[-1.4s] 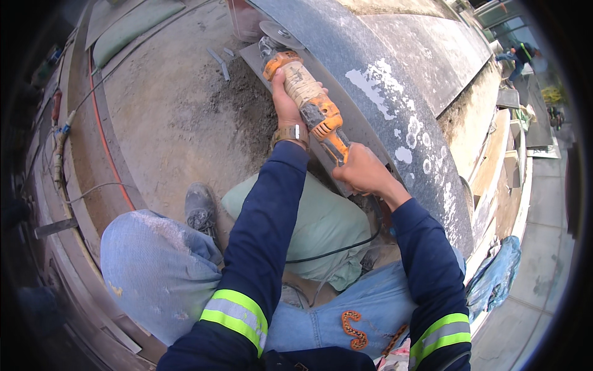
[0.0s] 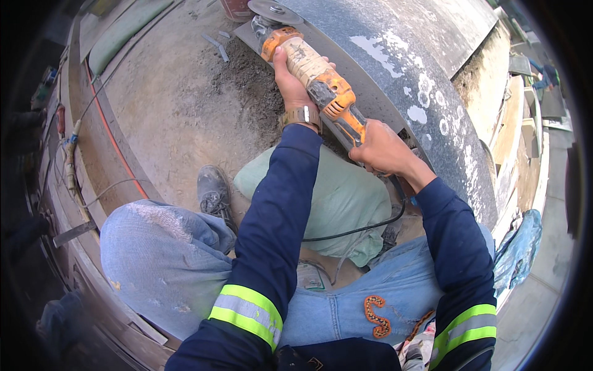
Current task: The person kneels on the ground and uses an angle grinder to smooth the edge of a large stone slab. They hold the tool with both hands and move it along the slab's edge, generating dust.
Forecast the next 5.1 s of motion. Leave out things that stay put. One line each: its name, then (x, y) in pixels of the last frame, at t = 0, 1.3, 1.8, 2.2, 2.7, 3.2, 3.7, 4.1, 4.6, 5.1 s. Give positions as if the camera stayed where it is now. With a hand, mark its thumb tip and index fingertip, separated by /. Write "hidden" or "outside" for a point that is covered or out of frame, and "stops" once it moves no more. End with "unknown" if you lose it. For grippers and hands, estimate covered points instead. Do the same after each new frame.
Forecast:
orange angle grinder: (314, 72) (318, 79) (319, 81) (318, 79) (317, 76) (313, 72) (311, 67) (308, 65) stops
left hand: (271, 50)/(305, 46) (276, 57)/(310, 54) (278, 60)/(312, 58) (277, 58)/(311, 56) (274, 55)/(309, 52) (270, 53)/(305, 50) (267, 48)/(301, 44) stops
right hand: (356, 153)/(363, 147) (359, 160)/(364, 149) (362, 164)/(367, 153) (361, 162)/(366, 152) (358, 158)/(365, 150) (356, 153)/(363, 147) (353, 147)/(361, 143) (350, 141)/(358, 139) (347, 139)/(357, 140) (347, 139)/(355, 135)

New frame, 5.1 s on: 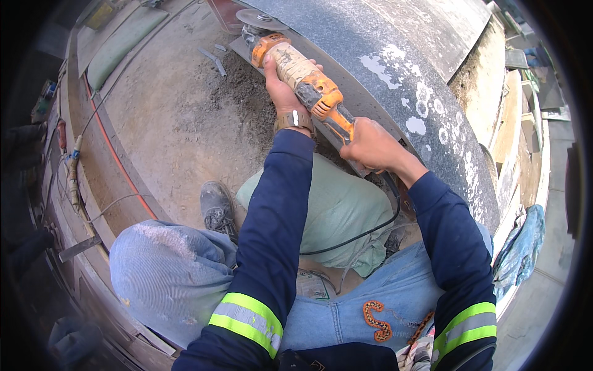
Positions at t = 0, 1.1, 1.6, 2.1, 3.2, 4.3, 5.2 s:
orange angle grinder: (302, 75) (312, 88) (315, 91) (316, 94) (307, 84) (302, 77) (313, 90)
left hand: (261, 59)/(295, 53) (269, 69)/(304, 65) (272, 73)/(307, 69) (274, 75)/(310, 72) (266, 64)/(300, 61) (262, 59)/(297, 56) (269, 70)/(306, 69)
right hand: (347, 152)/(355, 147) (355, 168)/(363, 161) (359, 171)/(367, 164) (361, 174)/(370, 169) (354, 162)/(365, 167) (350, 155)/(359, 161) (357, 170)/(368, 173)

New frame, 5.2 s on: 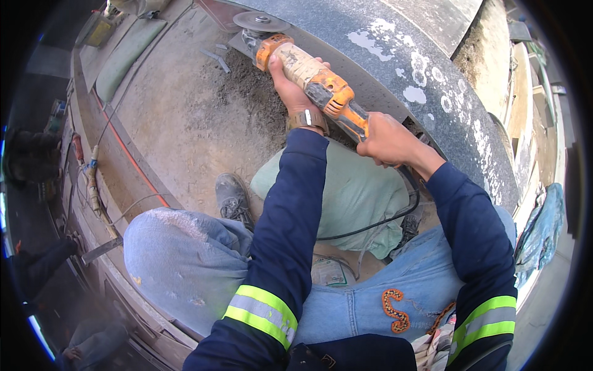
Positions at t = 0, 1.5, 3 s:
right hand: (362, 147)/(374, 149) (371, 160)/(382, 162) (353, 139)/(365, 145)

